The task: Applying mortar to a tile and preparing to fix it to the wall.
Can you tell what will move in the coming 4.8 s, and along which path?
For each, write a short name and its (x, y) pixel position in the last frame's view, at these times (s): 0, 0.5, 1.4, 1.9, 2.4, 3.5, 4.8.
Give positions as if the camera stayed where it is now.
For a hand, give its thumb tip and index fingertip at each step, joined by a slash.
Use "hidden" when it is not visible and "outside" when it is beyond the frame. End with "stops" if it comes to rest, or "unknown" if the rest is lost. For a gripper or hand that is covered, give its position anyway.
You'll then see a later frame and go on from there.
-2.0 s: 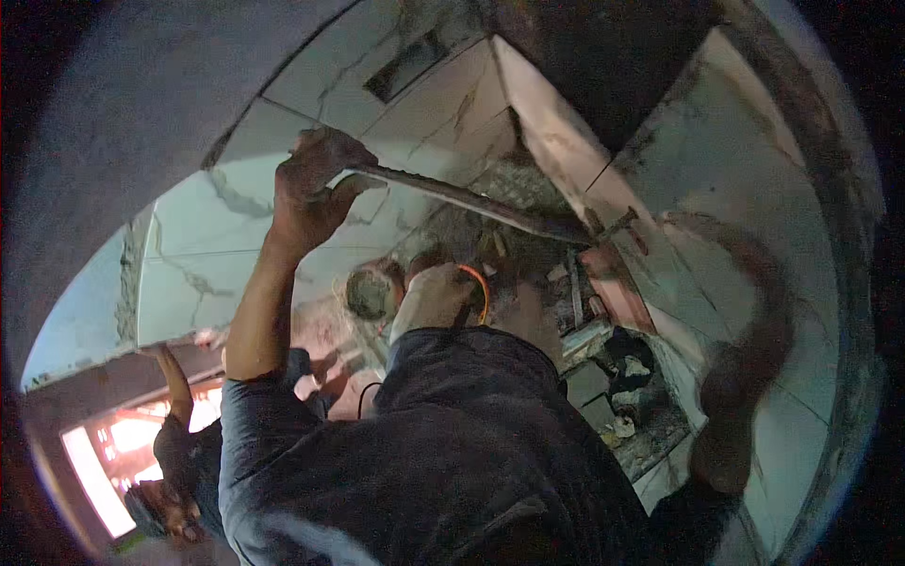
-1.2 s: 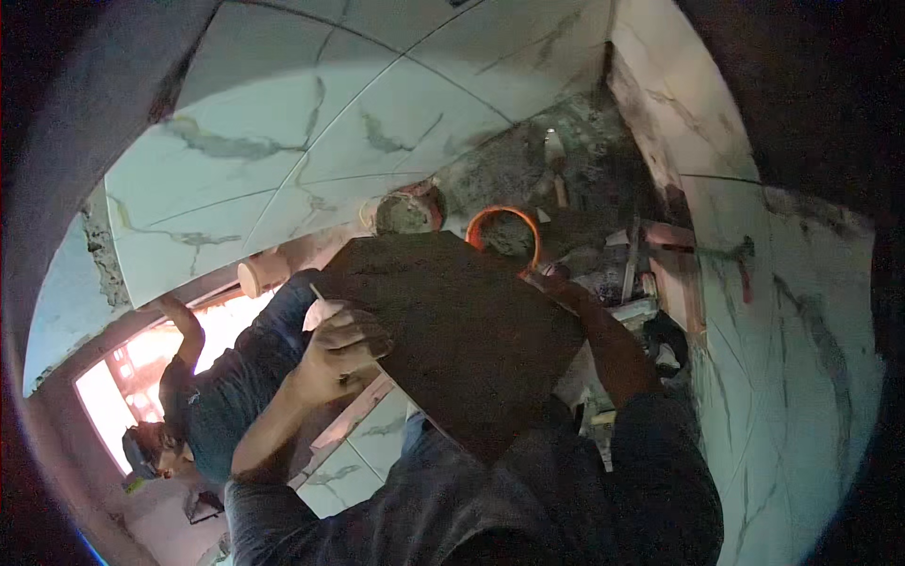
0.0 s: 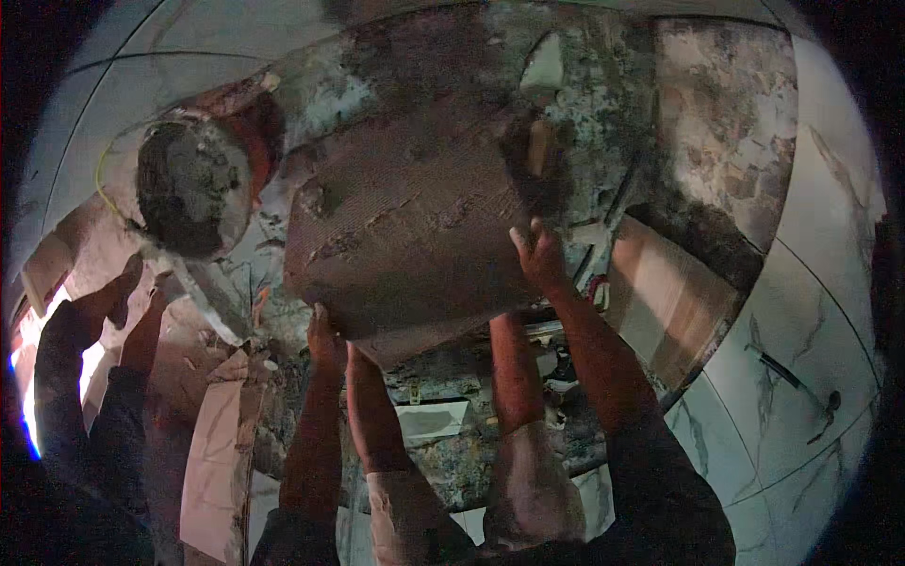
large cut tile with brown back: (413, 233) (417, 230) (394, 260) stops
trowel with wooden handle: (542, 88) (547, 88) (456, 109) (264, 142) (197, 145) (189, 253) (373, 329)
left hand: (335, 319)/(331, 305) (307, 328)/(314, 316) (247, 326)/(248, 319) (212, 238)/(214, 232) (208, 236)/(207, 221) (202, 246)/(205, 235) (328, 302)/(340, 292)
right hand: (512, 244)/(527, 216) (548, 139)/(551, 136) (502, 194)/(522, 167) (336, 130)/(325, 119) (240, 141)/(243, 126) (214, 246)/(227, 237) (455, 348)/(472, 336)

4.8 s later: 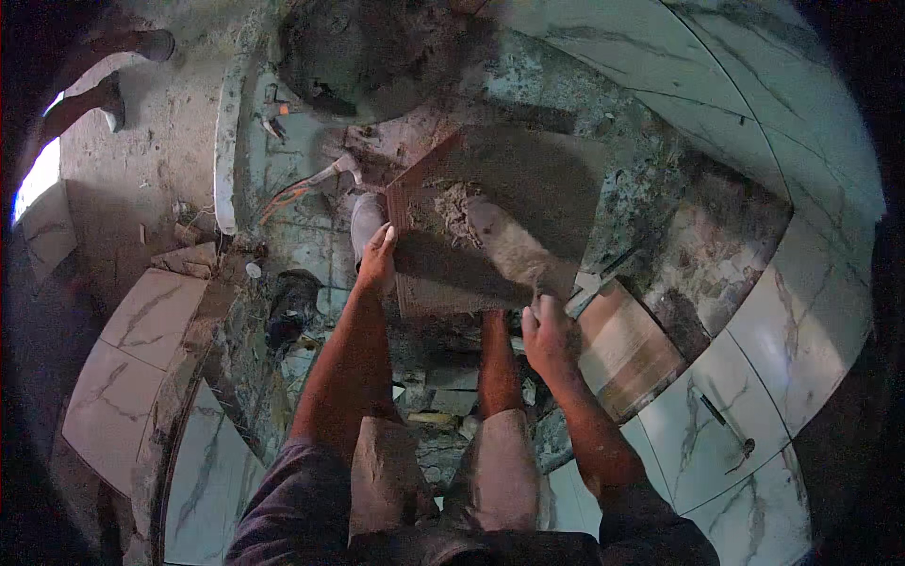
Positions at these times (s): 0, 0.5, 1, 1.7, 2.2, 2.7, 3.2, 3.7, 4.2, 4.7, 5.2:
large cut tile with brown back: (492, 219) (496, 221) (491, 218) (460, 225) (460, 225) (460, 225) (460, 225) (460, 225) (460, 225) (460, 225) (501, 228)
trowel with wooden handle: (516, 258) (531, 248) (490, 278) (494, 145) (386, 81) (341, 89) (374, 83) (338, 69) (326, 67) (495, 251) (520, 298)
left hand: (388, 228)/(396, 226) (396, 227)/(399, 224) (394, 228)/(400, 225) (338, 170)/(341, 165) (312, 100)/(319, 97) (314, 105)/(319, 104) (294, 111)/(295, 104) (293, 104)/(294, 99) (289, 102)/(292, 101) (342, 217)/(350, 216) (389, 251)/(398, 252)
right hand: (525, 307)/(538, 304) (537, 280)/(547, 272) (494, 308)/(509, 307) (521, 213)/(539, 190) (387, 111)/(390, 106) (329, 101)/(341, 113) (366, 122)/(379, 116) (308, 90)/(315, 105) (301, 106)/(310, 99) (488, 302)/(498, 292) (533, 344)/(542, 342)

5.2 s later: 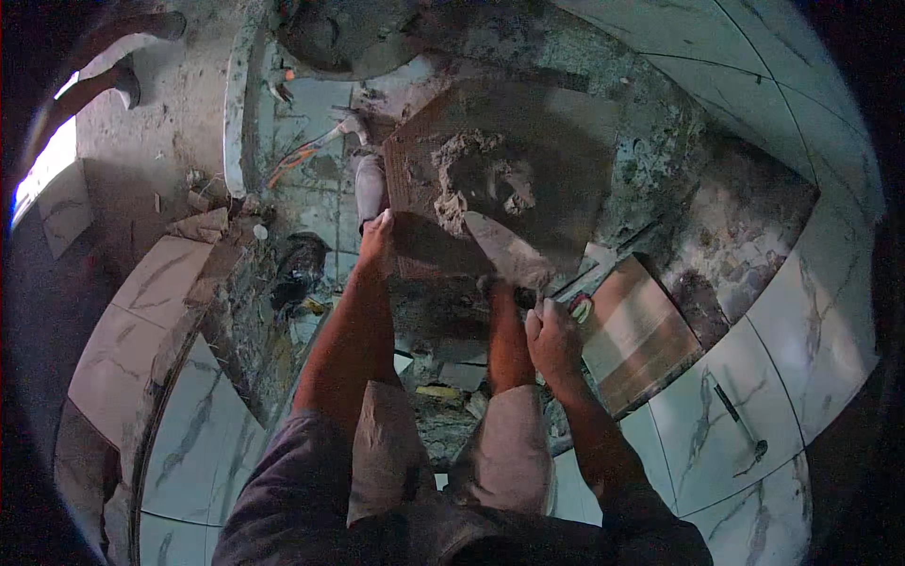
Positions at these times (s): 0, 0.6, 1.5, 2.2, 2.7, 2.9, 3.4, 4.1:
large cut tile with brown back: (495, 181) (473, 182) (479, 180) (490, 178) (497, 178) (469, 178) (485, 181) (485, 181)
trowel with wooden handle: (516, 259) (494, 261) (490, 192) (503, 266) (554, 267) (538, 184) outside (379, 45)
left hand: (383, 209)/(394, 211) (384, 226)/(381, 217) (393, 210)/(400, 213) (396, 209)/(400, 213) (405, 212)/(408, 215) (362, 214)/(375, 214) (324, 113)/(333, 107) (324, 69)/(332, 81)
right hand: (529, 309)/(539, 308) (499, 310)/(503, 312) (517, 213)/(536, 218) (519, 298)/(532, 302) (568, 312)/(582, 309) (545, 250)/(562, 234) outside (390, 50)/(423, 44)

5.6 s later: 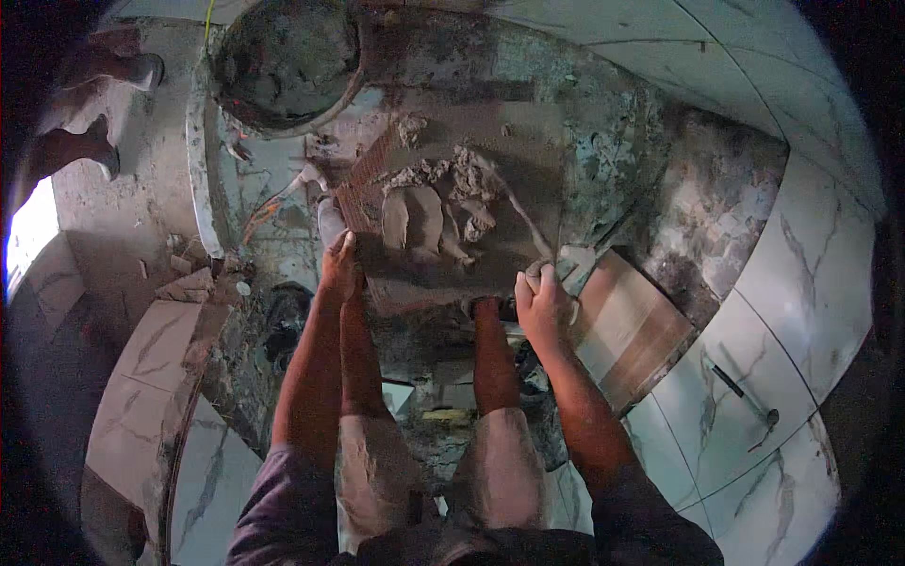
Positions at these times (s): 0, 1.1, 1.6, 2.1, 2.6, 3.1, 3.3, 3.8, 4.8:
trowel with wooden handle: (526, 224) (456, 211) (476, 203) (498, 217) (543, 213) (301, 30) (299, 44) (316, 97) (300, 94)
left hand: (352, 236)/(366, 233) (355, 237)/(360, 231) (363, 236)/(366, 231) (361, 237)/(364, 229) (358, 236)/(359, 229) (268, 151)/(277, 140) (254, 133)/(264, 124) (263, 126)/(271, 125) (278, 185)/(288, 183)
right hand: (524, 276)/(534, 272) (455, 248)/(455, 266) (497, 236)/(512, 235) (520, 253)/(533, 250) (553, 285)/(572, 274) (331, 38)/(340, 30) (326, 64)/(336, 52) (314, 118)/(316, 110) (314, 154)/(324, 153)

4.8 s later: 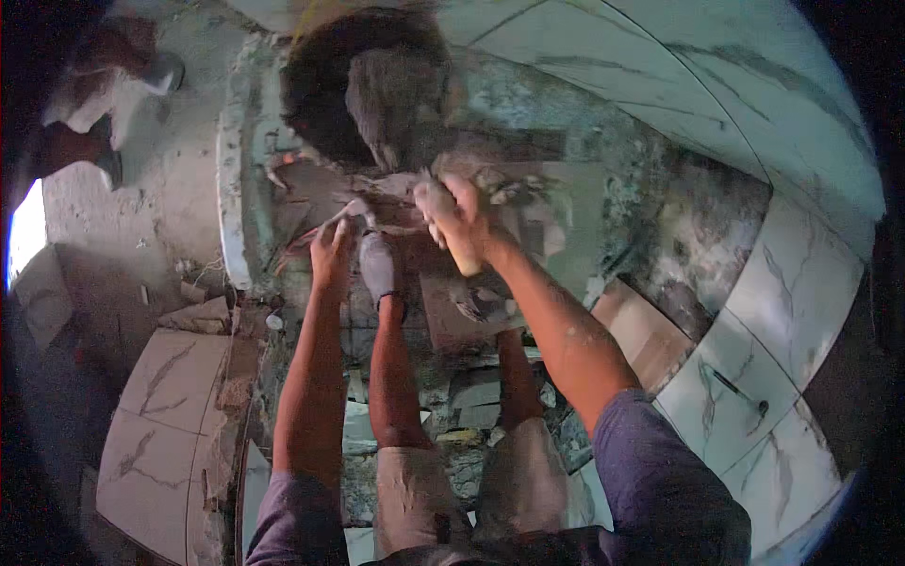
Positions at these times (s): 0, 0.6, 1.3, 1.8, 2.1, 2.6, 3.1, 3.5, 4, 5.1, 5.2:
trowel with wooden handle: (407, 139) (578, 271) (574, 234) (571, 265) (537, 237) (571, 217) (590, 242) (575, 235) (532, 241) (563, 216) (550, 203)
left hand: (342, 222)/(348, 220) (412, 287)/(417, 280) (410, 283)/(416, 283) (404, 285)/(412, 287) (414, 287)/(418, 288) (413, 288)/(410, 278) stops
right hand: (427, 205)/(426, 202) (575, 316)/(582, 315) (591, 267)/(596, 259) (568, 288)/(562, 305) (531, 265)/(524, 283) (590, 254)/(600, 256) (592, 282)/(598, 281) (577, 254)/(573, 270) (558, 282)/(570, 282) (592, 244)/(598, 259) (584, 224)/(592, 239)

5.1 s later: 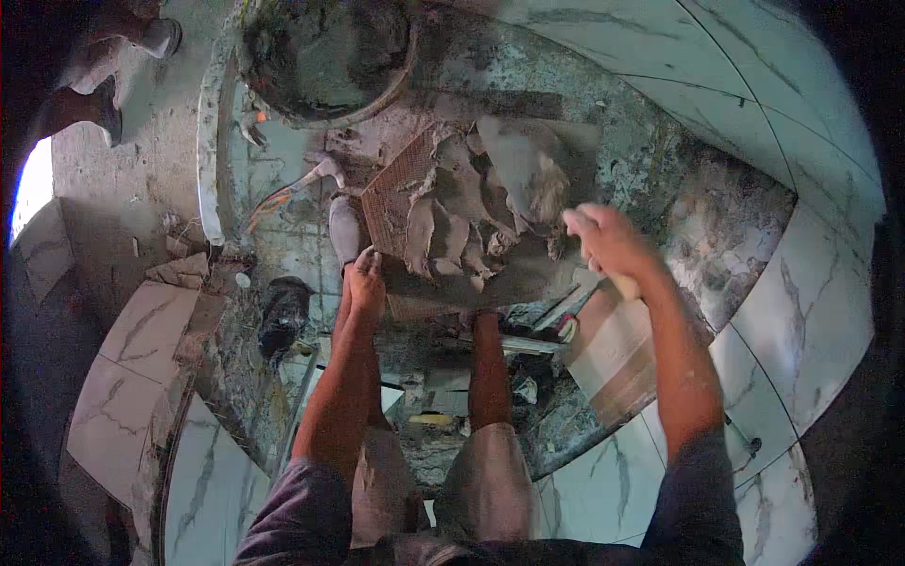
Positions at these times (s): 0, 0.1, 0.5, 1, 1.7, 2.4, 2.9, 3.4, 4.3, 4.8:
large cut tile with brown back: (478, 215) (472, 213) (479, 213) (491, 214) (472, 215) (479, 214) (447, 217) (413, 225) (464, 213) (473, 223)
trowel with wooden handle: (534, 181) (519, 165) (557, 92) (617, 125) (563, 220) (552, 269) (396, 58) (351, 86) (491, 165) (518, 294)
left hand: (376, 255)/(375, 245) (375, 255)/(375, 246) (382, 254)/(382, 248) (385, 253)/(387, 245) (360, 254)/(365, 251) (378, 253)/(377, 246) (360, 237)/(367, 232) (295, 121)/(302, 118) (357, 258)/(370, 258) (367, 276)/(376, 273)
right hand: (568, 218)/(577, 238) (558, 192)/(570, 214) (561, 111)/(579, 129) (611, 151)/(619, 170) (569, 274)/(579, 264) (571, 306)/(578, 304) (453, 108)/(468, 95) (361, 116)/(380, 110) (520, 243)/(523, 238) (537, 341)/(547, 339)

